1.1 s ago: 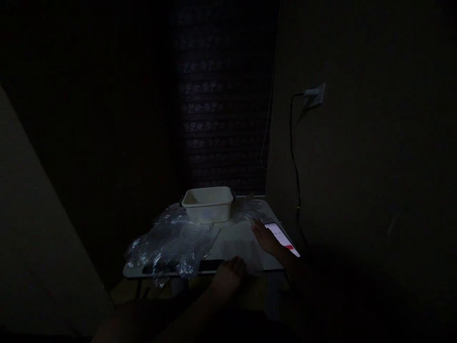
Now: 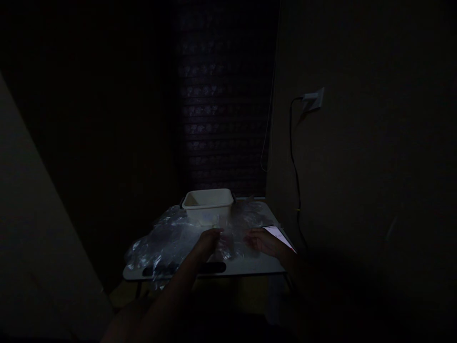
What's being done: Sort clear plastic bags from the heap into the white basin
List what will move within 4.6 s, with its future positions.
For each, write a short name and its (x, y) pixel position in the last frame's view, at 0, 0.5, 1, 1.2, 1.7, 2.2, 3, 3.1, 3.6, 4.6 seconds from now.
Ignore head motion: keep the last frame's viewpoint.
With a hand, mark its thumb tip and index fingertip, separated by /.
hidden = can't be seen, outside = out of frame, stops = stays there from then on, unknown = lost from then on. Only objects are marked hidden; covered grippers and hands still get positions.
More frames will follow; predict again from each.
clear plastic bag: (234, 240) (237, 238) (240, 253) (241, 251) (242, 253) (238, 253) (241, 255) (241, 255) (239, 255) (241, 251)
left hand: (221, 233)/(225, 231) (224, 239)/(226, 235) (220, 244)/(225, 244) (221, 247)/(226, 241) (237, 264)/(228, 246) (238, 286)/(234, 255) (235, 279)/(231, 253) (235, 278)/(231, 253) (235, 273)/(230, 252) (230, 269)/(229, 257)
right hand: (248, 235)/(246, 234) (252, 236)/(249, 232) (253, 237)/(250, 233) (254, 233)/(250, 229) (256, 238)/(249, 230) (230, 260)/(228, 247) (249, 254)/(250, 242) (250, 253)/(251, 241) (246, 249)/(243, 237) (255, 250)/(252, 237)

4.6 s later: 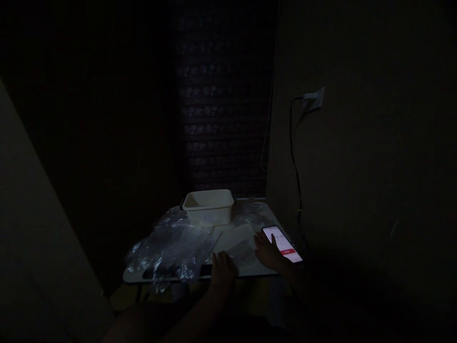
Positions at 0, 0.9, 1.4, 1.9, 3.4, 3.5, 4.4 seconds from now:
clear plastic bag: (243, 252) (247, 250) (251, 243) (247, 249) (245, 253) (245, 255) (241, 257)
left hand: (232, 271)/(231, 258) (237, 266)/(237, 267) (254, 272)/(258, 263) (241, 247)/(241, 247) (235, 252)/(238, 252) (235, 254)/(237, 246) (251, 284)/(245, 254)
right hand: (256, 251)/(254, 238) (256, 244)/(262, 265) (251, 237)/(251, 240) (247, 237)/(245, 239) (258, 238)/(253, 239) unknown

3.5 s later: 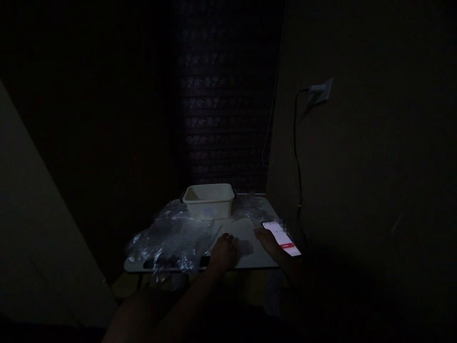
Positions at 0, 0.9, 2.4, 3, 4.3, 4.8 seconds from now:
clear plastic bag: (243, 248) (239, 250) (236, 240) stops
left hand: (233, 247)/(235, 239) (248, 276)/(244, 248) (226, 235)/(220, 226) (232, 247)/(227, 230) (242, 261)/(234, 238) (240, 257)/(233, 238)

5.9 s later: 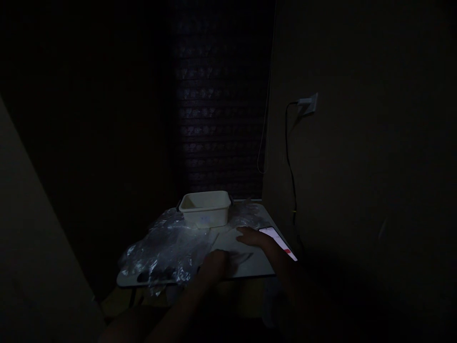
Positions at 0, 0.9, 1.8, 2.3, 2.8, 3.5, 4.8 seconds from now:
clear plastic bag: (239, 258) (214, 224) (220, 214) (220, 206) (215, 194) (195, 215) hidden
left hand: (229, 262)/(229, 266) (211, 227)/(210, 227) (205, 226)/(205, 224) (182, 212)/(182, 211) (186, 207)/(183, 207) (183, 221)/(176, 211) (177, 206)/(175, 204)
right hand: (235, 239)/(233, 232) (220, 223)/(220, 226) (226, 216)/(224, 217) (226, 205)/(224, 206) (220, 191)/(218, 191) (199, 207)/(195, 208) (228, 191)/(224, 191)

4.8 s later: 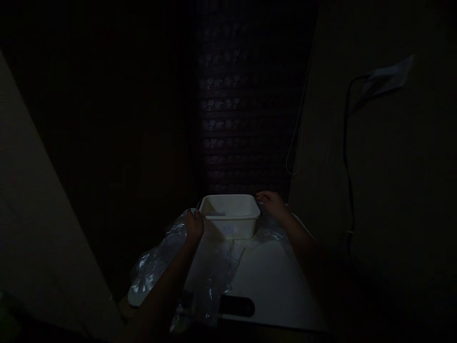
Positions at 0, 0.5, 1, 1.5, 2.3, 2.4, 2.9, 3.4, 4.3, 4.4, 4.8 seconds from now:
clear plastic bag: (214, 276) (214, 276) (214, 276) (221, 273) (216, 276) (218, 277) (219, 274) (234, 265) (266, 264) (267, 264) (272, 270)
left hand: (197, 211)/(194, 208) (230, 247)/(232, 245) (240, 260)/(239, 265) (217, 249)/(217, 250) (201, 251)/(202, 252) (202, 251)/(203, 253) (214, 253)/(214, 255) (226, 252)/(228, 244) (249, 246)/(245, 249) (248, 247)/(243, 248) (247, 266)/(241, 267)
right hand: (259, 197)/(254, 197) (275, 250)/(269, 251) unknown

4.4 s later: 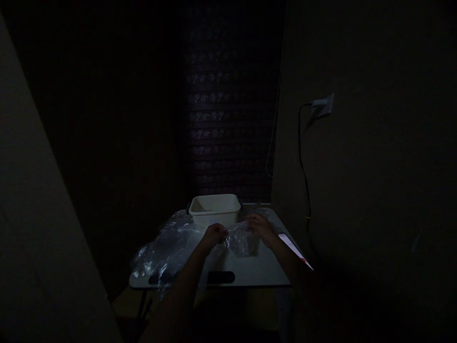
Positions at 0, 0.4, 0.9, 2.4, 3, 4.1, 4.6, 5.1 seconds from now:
clear plastic bag: (241, 239) (244, 243) (245, 247) (248, 226) (253, 233) hidden (258, 254) (257, 251)
left hand: (229, 231)/(225, 233) (227, 244)/(223, 245) (225, 233)/(223, 227) (230, 221)/(230, 224) (223, 242)/(232, 238) unknown
right hand: (247, 222)/(247, 218) (249, 221)/(247, 218) (252, 229)/(249, 224) (261, 217)/(260, 218) (274, 238)/(268, 234) unknown

